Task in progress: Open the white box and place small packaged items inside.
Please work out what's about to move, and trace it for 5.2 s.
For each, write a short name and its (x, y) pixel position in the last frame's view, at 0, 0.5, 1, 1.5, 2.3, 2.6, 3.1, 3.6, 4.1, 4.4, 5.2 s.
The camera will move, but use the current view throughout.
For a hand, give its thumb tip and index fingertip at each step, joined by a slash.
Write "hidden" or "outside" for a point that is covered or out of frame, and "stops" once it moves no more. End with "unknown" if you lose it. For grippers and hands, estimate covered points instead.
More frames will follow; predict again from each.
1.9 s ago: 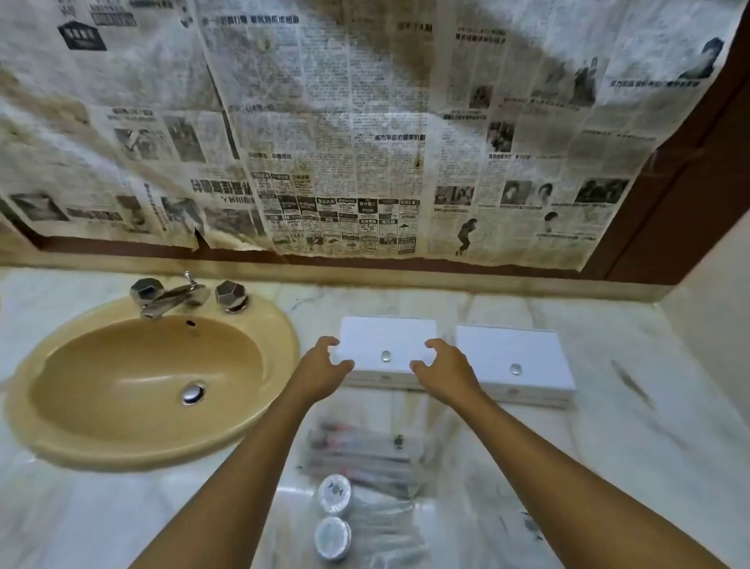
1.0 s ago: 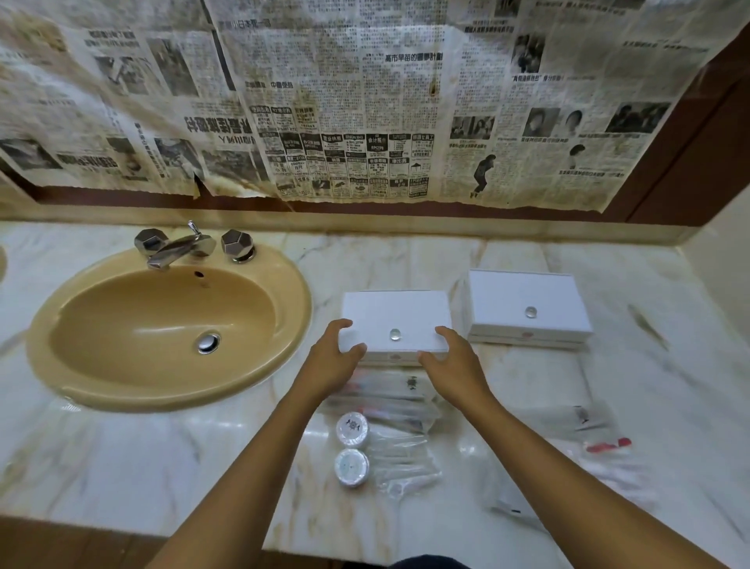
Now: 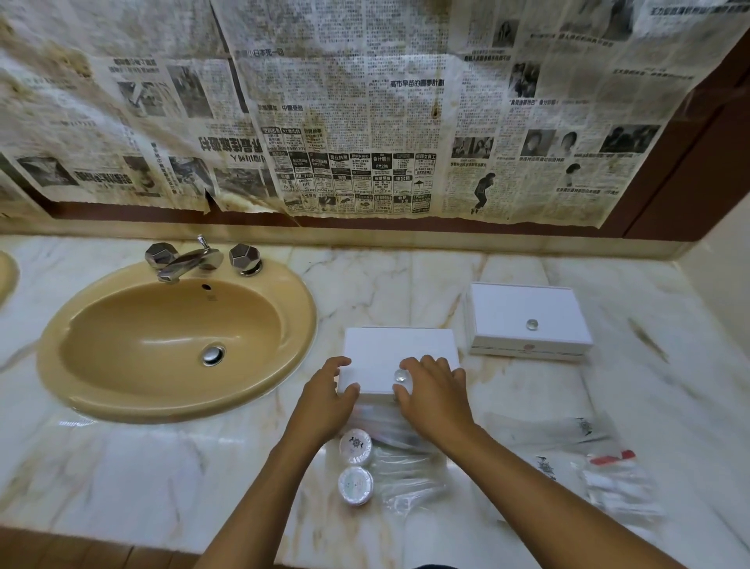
wrapped toothbrush packet: (381, 388) (381, 388) (381, 388) (381, 388) (381, 388) (381, 388) (362, 396) (370, 341) (381, 330) (382, 336) (389, 342)
left hand: (355, 382)/(350, 356) (356, 381)/(358, 353) (360, 310)/(353, 308) (357, 298)/(349, 289) (344, 359)/(350, 339) (346, 361)/(348, 341) (344, 361)/(349, 339) (335, 365)/(349, 340) (341, 362)/(346, 343) stops
right hand: (398, 377)/(401, 363) (405, 343)/(403, 345) (389, 375)/(382, 365) (393, 399)/(387, 387) (392, 401)/(386, 379) (384, 415)/(381, 406) (383, 453)/(392, 441) (389, 358)/(392, 362) (403, 336)/(400, 345) (406, 341)/(398, 353) (368, 394)/(359, 388)

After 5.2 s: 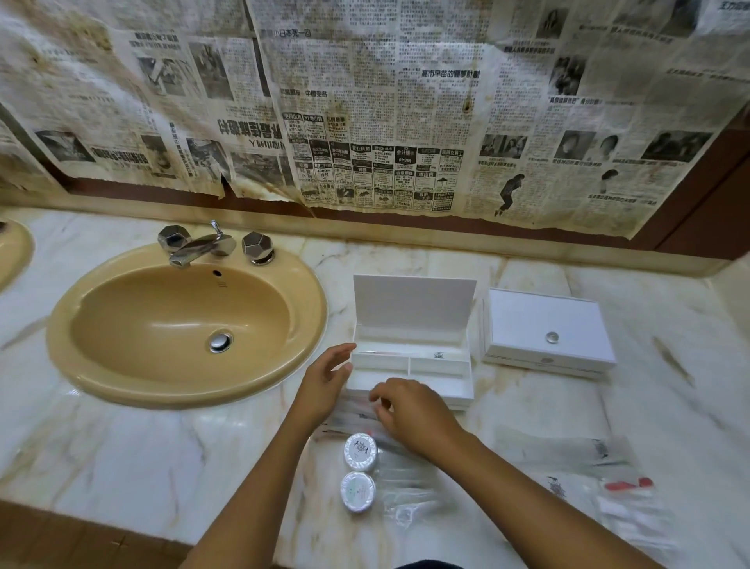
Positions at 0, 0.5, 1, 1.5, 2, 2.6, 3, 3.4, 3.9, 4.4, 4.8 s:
long translucent toiletry packet: (366, 411) (370, 415) (389, 380) (399, 330) (397, 343) (396, 347) (410, 349) (410, 349) (410, 349) hidden hidden
wrapped toothbrush packet with pink tube: (382, 418) (382, 418) (382, 418) (382, 418) (382, 418) (382, 418) (382, 418) (372, 419) (383, 404) (403, 328) (403, 344)
right hand: (376, 399)/(367, 392) (372, 427)/(375, 414) (403, 370)/(400, 372) (410, 332)/(403, 335) (407, 340)/(407, 353) (386, 352)/(384, 345) (379, 423)/(371, 410) (386, 433)/(382, 422) (398, 392)/(394, 394) (417, 328)/(408, 331) (420, 346)/(409, 355)

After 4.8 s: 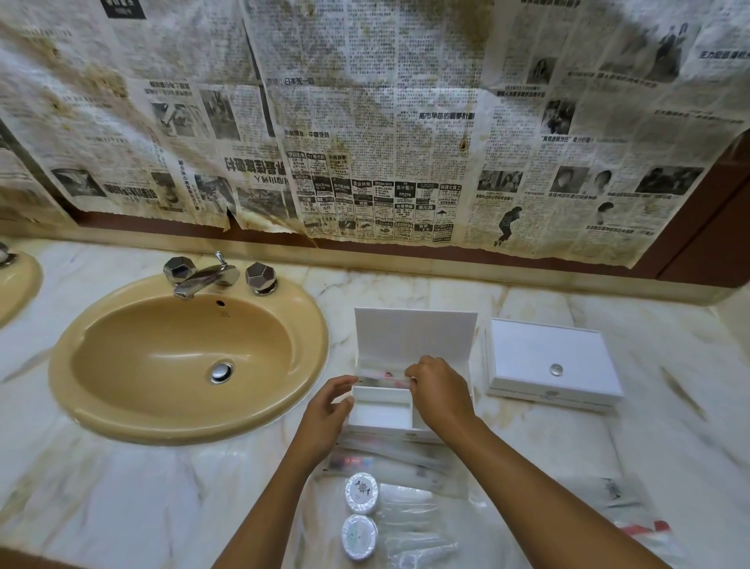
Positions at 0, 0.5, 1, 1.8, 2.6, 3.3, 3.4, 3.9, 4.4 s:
long frosted toiletry packet: (391, 451) (391, 451) (391, 451) (382, 462) (399, 401) (401, 379) stops
right hand: (422, 380)/(412, 388) (386, 387)/(398, 384) (389, 384)/(393, 377) (401, 458)/(394, 459) (405, 405)/(405, 402) (412, 377)/(411, 387) (411, 371)/(408, 381) (385, 384)/(394, 372) (374, 392)/(386, 381)

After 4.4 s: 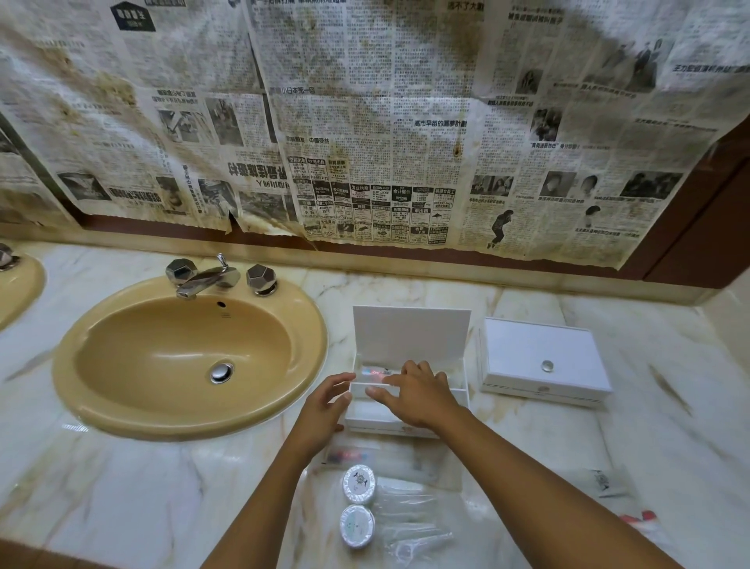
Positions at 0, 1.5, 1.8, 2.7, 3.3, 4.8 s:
clear dental kit packet: (383, 460) (377, 459) (377, 453) (398, 368) (401, 371) (407, 374)
small clear cotton swab packet: (408, 508) (408, 508) (408, 508) (408, 508) (408, 508) (398, 523)
right hand: (371, 387)/(383, 377) (390, 463)/(377, 445) (395, 456)/(393, 462) (407, 357)/(403, 363) (413, 375)/(413, 386) outside/(378, 484)

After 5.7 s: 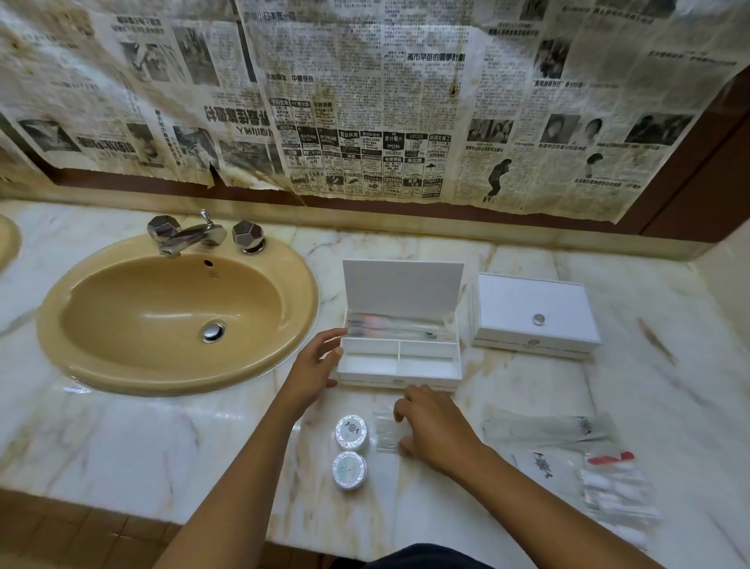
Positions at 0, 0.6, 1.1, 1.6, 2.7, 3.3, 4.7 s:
small clear cotton swab packet: (396, 422) (391, 410) (389, 392) (418, 350) stops
small clear cotton swab packet: (393, 431) (398, 411) stops
right hand: (405, 432)/(398, 410) (401, 405)/(396, 405) (387, 392)/(384, 380) (436, 346)/(424, 347) (433, 342)/(425, 346) (445, 351)/(418, 327) (414, 352)/(410, 351)

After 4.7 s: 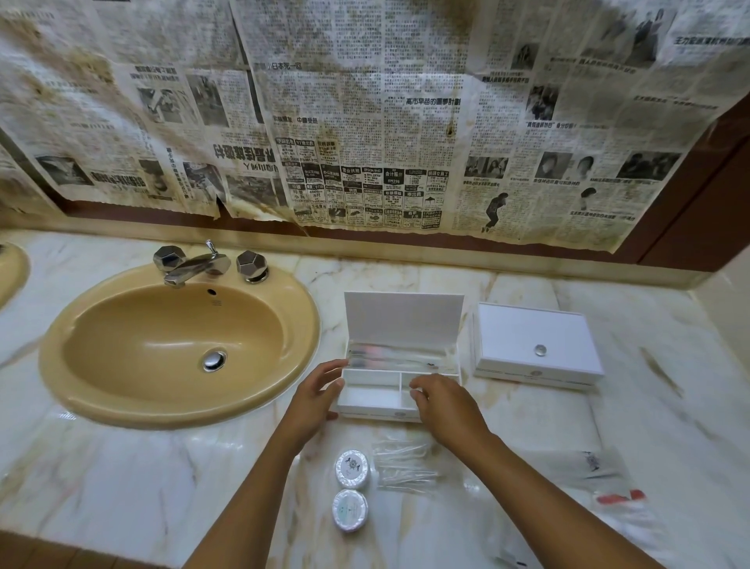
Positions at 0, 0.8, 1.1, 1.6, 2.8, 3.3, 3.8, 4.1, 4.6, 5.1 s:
small clear cotton swab packet: (404, 451) (404, 451) (394, 451) (394, 446) (419, 389) (419, 386) (419, 388) (419, 392) (430, 393) (430, 393)
right hand: (416, 384)/(411, 383) (400, 446)/(385, 421) (415, 452)/(399, 443) (411, 439)/(401, 444) (437, 388)/(423, 393) (426, 374)/(424, 378) (442, 391)/(425, 391) (431, 386)/(415, 378) (396, 438)/(384, 429) (417, 444)/(404, 438)

